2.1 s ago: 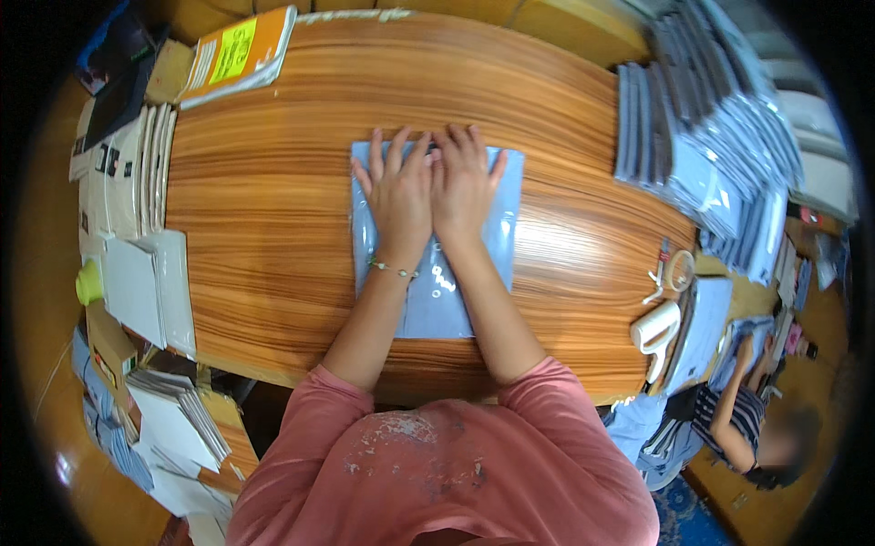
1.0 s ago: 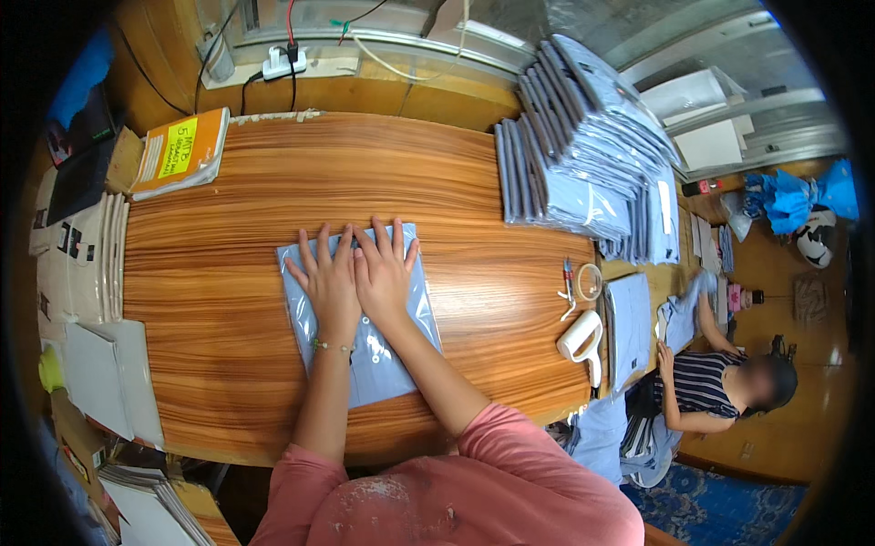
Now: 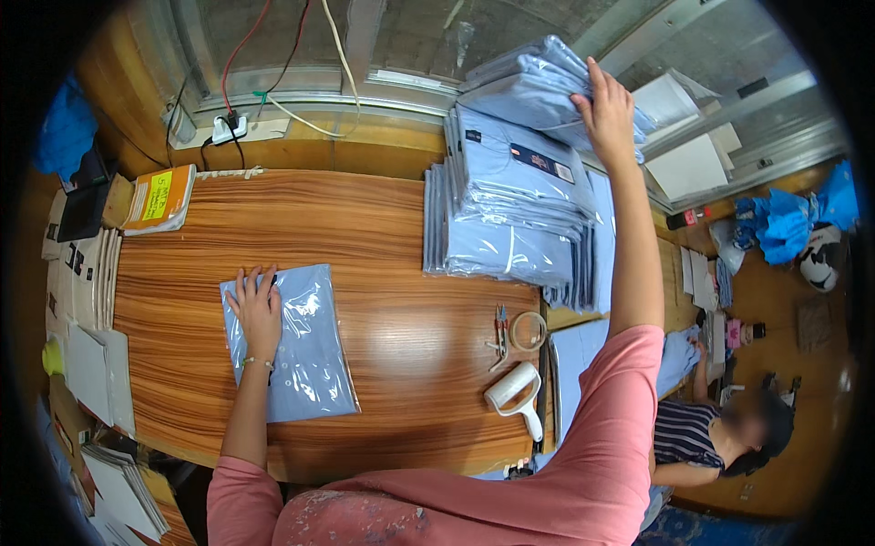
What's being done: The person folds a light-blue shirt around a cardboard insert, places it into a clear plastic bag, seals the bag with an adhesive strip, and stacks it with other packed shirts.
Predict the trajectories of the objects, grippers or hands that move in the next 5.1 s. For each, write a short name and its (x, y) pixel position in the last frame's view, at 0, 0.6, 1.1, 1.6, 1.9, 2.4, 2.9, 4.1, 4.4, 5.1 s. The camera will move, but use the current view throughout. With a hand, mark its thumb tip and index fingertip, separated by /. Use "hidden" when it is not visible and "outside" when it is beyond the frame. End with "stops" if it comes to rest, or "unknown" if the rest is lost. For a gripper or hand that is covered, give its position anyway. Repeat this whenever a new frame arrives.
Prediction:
bagged light-blue shirt: (291, 341) (291, 342) (291, 340) (285, 331) (285, 331) (285, 331) (285, 331) (579, 327) (543, 164) hidden
bunch of bagged blue shirts: (544, 89) (528, 119) (543, 85) (546, 97) (557, 94) (551, 106) (550, 131) (557, 134) (569, 122) (557, 132)
left hand: (273, 289)/(272, 269) (274, 290)/(274, 268) (272, 289)/(272, 269) (494, 242)/(518, 191) (510, 241)/(535, 203) (508, 241)/(533, 203) (357, 353)/(360, 326) (490, 136)/(516, 125) (499, 103)/(518, 103) (490, 239)/(515, 211)
right hand: (571, 96)/(589, 62) (554, 168)/(566, 116) (573, 76)/(587, 58) (561, 93)/(571, 78) (579, 90)/(585, 86) (561, 96)/(567, 92) (412, 345)/(413, 320) (568, 369)/(577, 331) (531, 159)/(543, 161) (480, 426)/(473, 407)

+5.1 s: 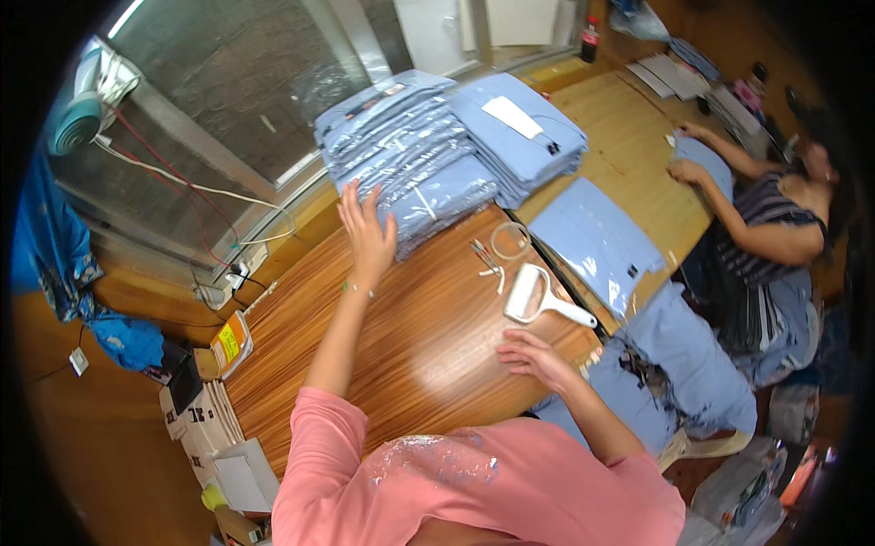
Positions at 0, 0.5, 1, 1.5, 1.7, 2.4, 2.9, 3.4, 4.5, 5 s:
light-blue long-sleeved shirt: (608, 409) (608, 409) (608, 409) (598, 413) (604, 413) (764, 447) (697, 470) (574, 484) (285, 448) (312, 407)
left hand: (388, 213)/(378, 186) (509, 403)/(510, 369) (578, 427)/(579, 420) (582, 376)/(580, 365) (582, 380)/(573, 372) (768, 422)/(781, 426) (539, 447)/(539, 439) (460, 513)/(459, 502) (198, 407)/(188, 400) (303, 433)/(285, 423)
right hand: (514, 344)/(506, 333) (661, 427)/(670, 413) (637, 462)/(639, 457) (641, 423)/(647, 415) (644, 429)/(649, 423) (760, 523)/(770, 513) (643, 500)/(637, 496) (740, 477)/(742, 451) (354, 521)/(336, 501) (416, 357)/(413, 331)

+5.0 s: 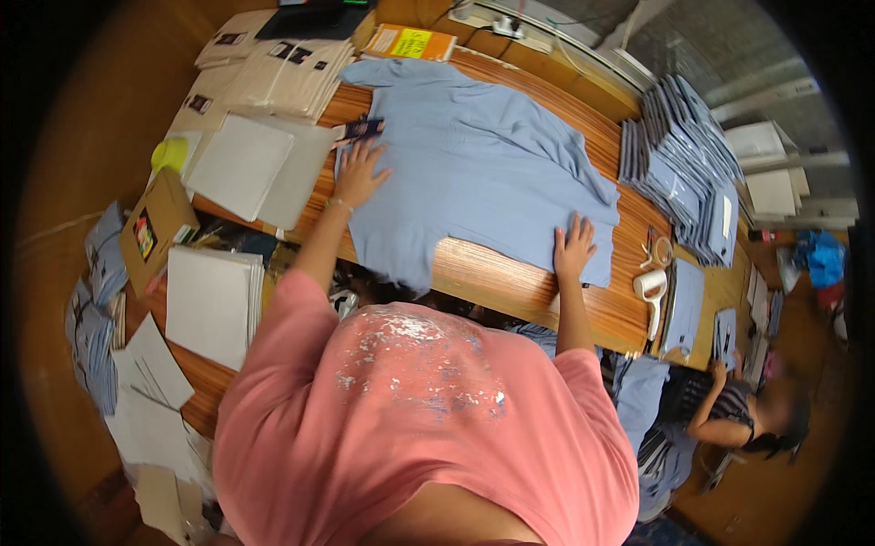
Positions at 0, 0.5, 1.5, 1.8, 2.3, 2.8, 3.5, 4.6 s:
light-blue long-sleeved shirt: (472, 171) (472, 208) (466, 170) (469, 184) (490, 184) (497, 169) (489, 172) (461, 171)
left hand: (392, 175)/(385, 149) (383, 201)/(381, 178) (370, 174)/(372, 142) (354, 118)/(344, 95) (398, 97)/(387, 92) (385, 93)/(377, 87) (392, 151)/(397, 133) (267, 195)/(248, 183)
right hand: (556, 233)/(575, 218) (571, 252)/(582, 235) (563, 188)/(564, 182) (571, 216)/(586, 199) (573, 179)/(575, 184) (610, 150)/(622, 143) (588, 215)/(605, 200) (588, 265)/(598, 250)

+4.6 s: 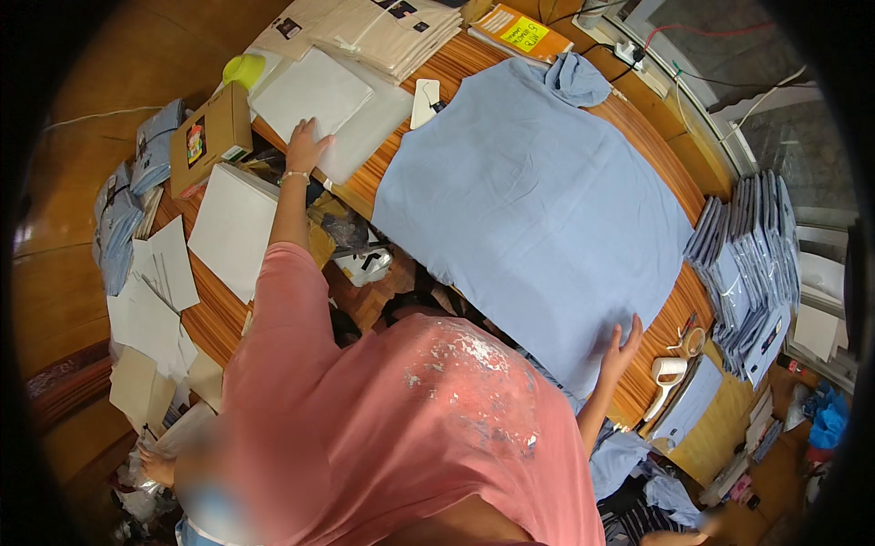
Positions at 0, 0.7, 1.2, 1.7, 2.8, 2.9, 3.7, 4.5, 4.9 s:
light-blue long-sleeved shirt: (533, 212) (533, 212) (533, 212) (533, 212) (533, 212) (533, 212) (533, 212) (552, 230) (604, 228)
cardboard insert: (312, 98) (426, 197) (513, 226) (500, 160) (487, 161) (487, 161) (503, 155) stops
left hand: (331, 137)/(316, 119) (459, 166)/(455, 136) (441, 141)/(446, 118) (432, 166)/(425, 131) (457, 198)/(462, 169) (457, 198)/(462, 169) (442, 262)/(441, 257) (386, 237)/(395, 237) (487, 160)/(481, 128)
right hand: (620, 327)/(635, 316) (515, 185)/(531, 186) (561, 279)/(566, 272) (543, 208)/(550, 199) (531, 209)/(543, 184) (531, 209)/(543, 184) (554, 264)/(559, 247) (583, 399)/(585, 399) (656, 355)/(657, 350)

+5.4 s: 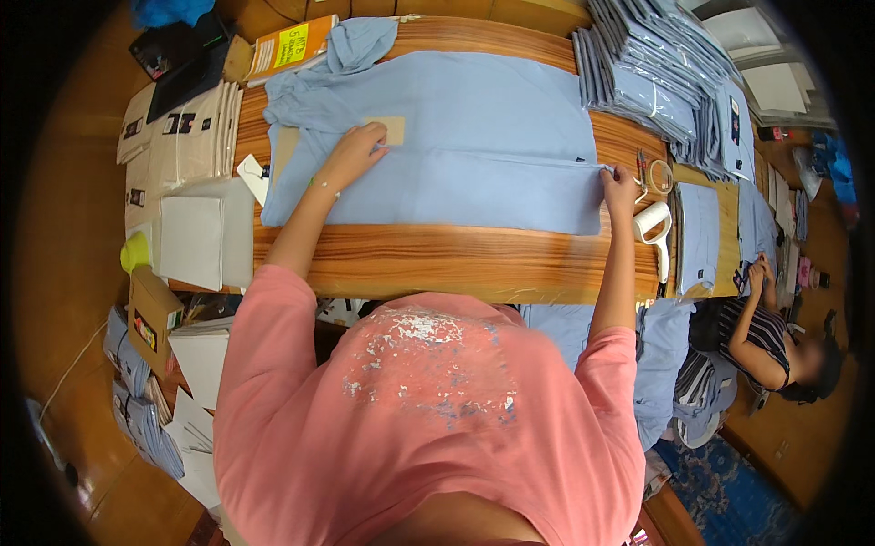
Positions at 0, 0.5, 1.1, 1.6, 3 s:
light-blue long-sleeved shirt: (437, 143) (446, 143) (402, 201) (394, 204) (422, 218)
left hand: (383, 152)/(384, 138) (383, 161)/(387, 149) (310, 215)/(301, 206) (327, 227)/(312, 211) (276, 286)/(287, 291)
right hand: (603, 169)/(608, 163) (552, 200)/(569, 177) (413, 185)/(408, 160) (306, 93)/(304, 86) (511, 258)/(514, 238)

